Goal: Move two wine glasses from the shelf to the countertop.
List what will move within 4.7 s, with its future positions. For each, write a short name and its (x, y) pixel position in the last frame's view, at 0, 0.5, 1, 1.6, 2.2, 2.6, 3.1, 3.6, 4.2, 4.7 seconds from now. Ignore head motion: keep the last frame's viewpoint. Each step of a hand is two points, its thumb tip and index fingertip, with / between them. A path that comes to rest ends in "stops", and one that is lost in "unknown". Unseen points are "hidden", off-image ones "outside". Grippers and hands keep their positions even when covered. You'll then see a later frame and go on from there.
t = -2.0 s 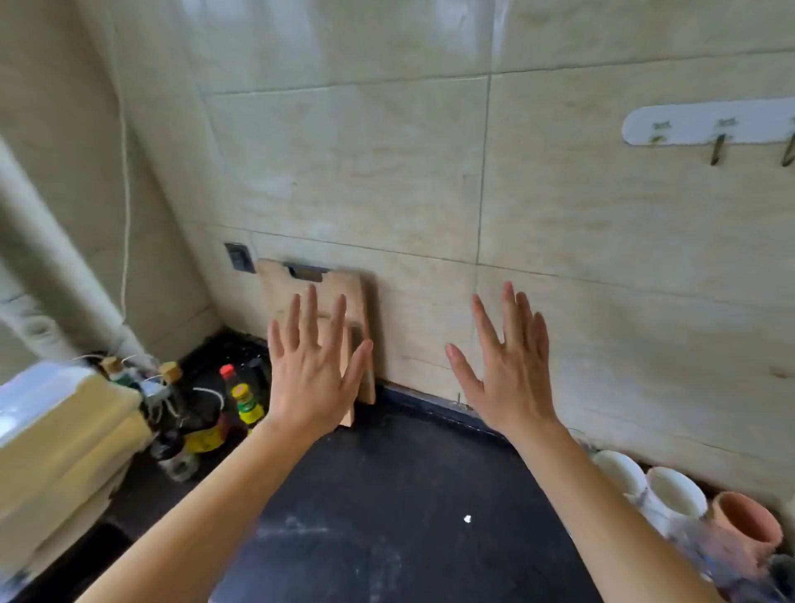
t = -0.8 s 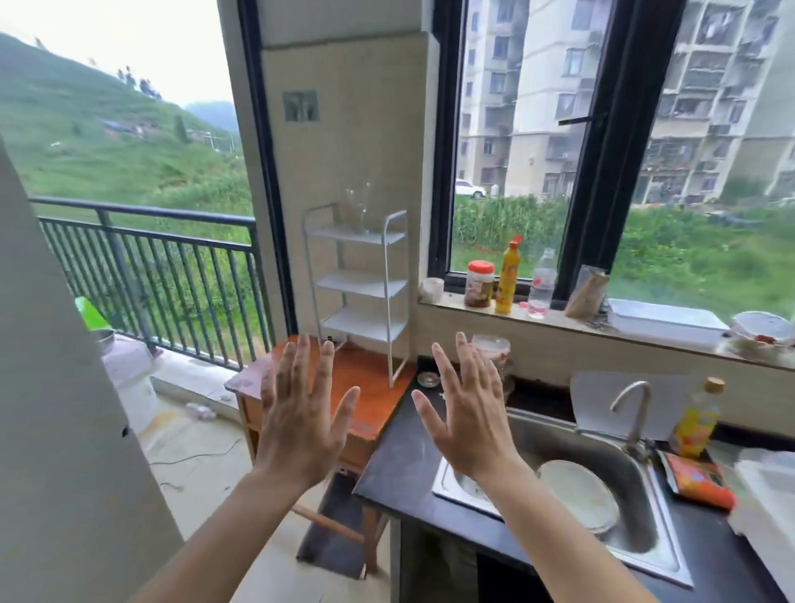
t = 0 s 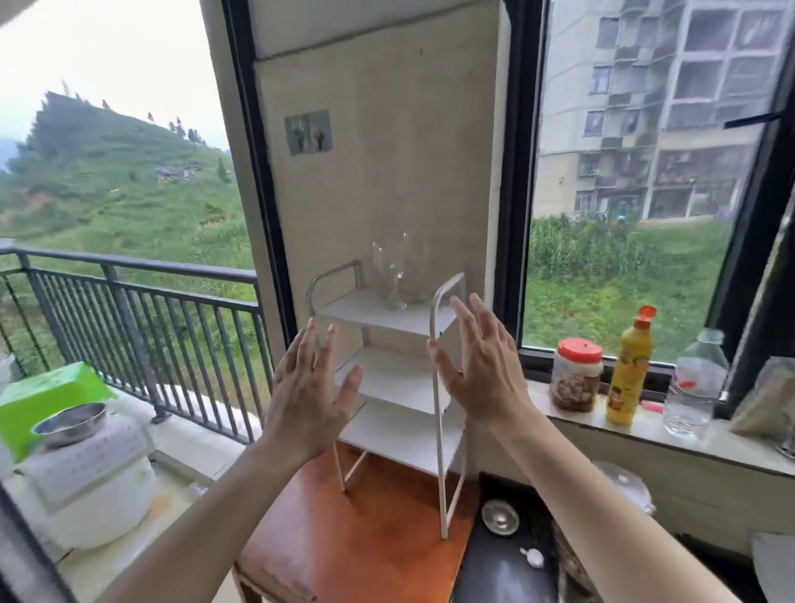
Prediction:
small clear wine glass: (379, 267) (379, 267) (379, 267) (353, 259) (331, 271) (375, 293) hidden hidden hidden hidden
large clear wine glass: (411, 262) (411, 262) (411, 262) (427, 260) (396, 261) (459, 303) hidden hidden hidden hidden
left hand: (356, 366)/(330, 322) (364, 272)/(354, 250) (377, 244)/(383, 239) (354, 242)/(352, 238) (334, 253)/(334, 249) (377, 273)/(387, 254) unknown
right hand: (433, 340)/(457, 299) (418, 258)/(443, 230) (414, 237)/(425, 234) (415, 232)/(447, 226) (381, 228)/(410, 230) (447, 266)/(484, 256) unknown

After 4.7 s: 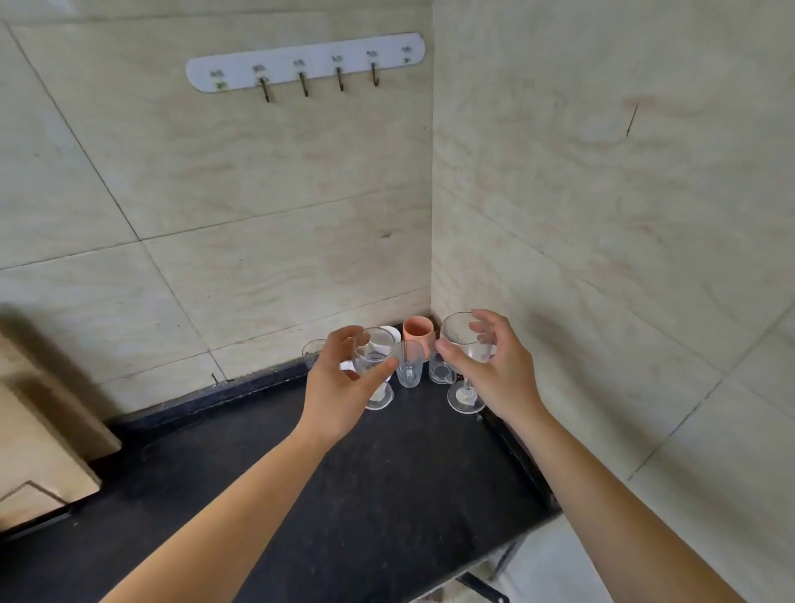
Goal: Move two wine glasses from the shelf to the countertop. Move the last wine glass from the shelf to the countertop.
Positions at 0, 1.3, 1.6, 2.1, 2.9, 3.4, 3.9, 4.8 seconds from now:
small clear wine glass: (375, 362) (403, 392) stops
large clear wine glass: (467, 354) (437, 382) stops
left hand: (395, 361)/(369, 329) (409, 391)/(395, 371) (407, 390)/(392, 369) (250, 246)/(226, 219) unknown
right hand: (443, 342)/(468, 310) (422, 374)/(438, 350) (423, 372)/(437, 343) (359, 238)/(368, 211) unknown

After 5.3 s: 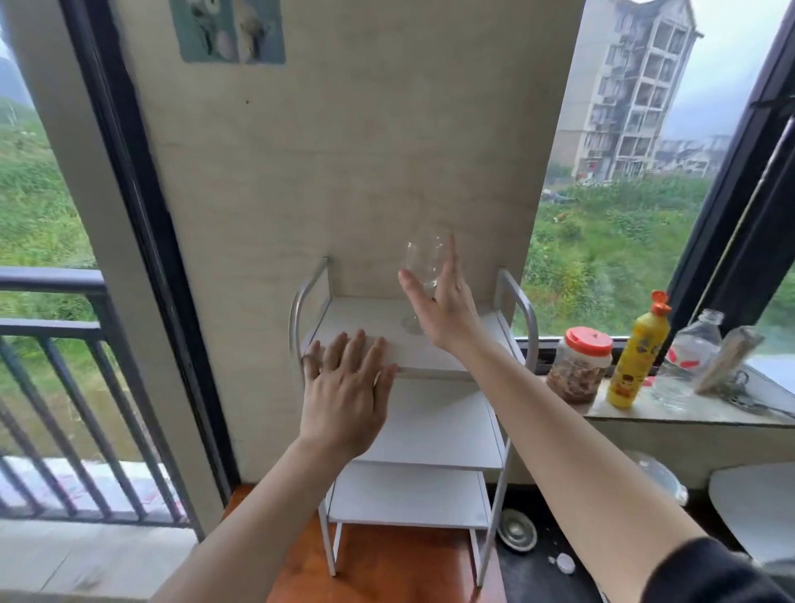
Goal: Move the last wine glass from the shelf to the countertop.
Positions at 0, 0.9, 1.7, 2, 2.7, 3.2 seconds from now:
clear wine glass: (424, 276) (557, 428) hidden hidden hidden hidden
left hand: (386, 367)/(376, 347) (429, 433)/(418, 397) unknown
right hand: (401, 271)/(451, 234) (541, 421)/(569, 372) unknown

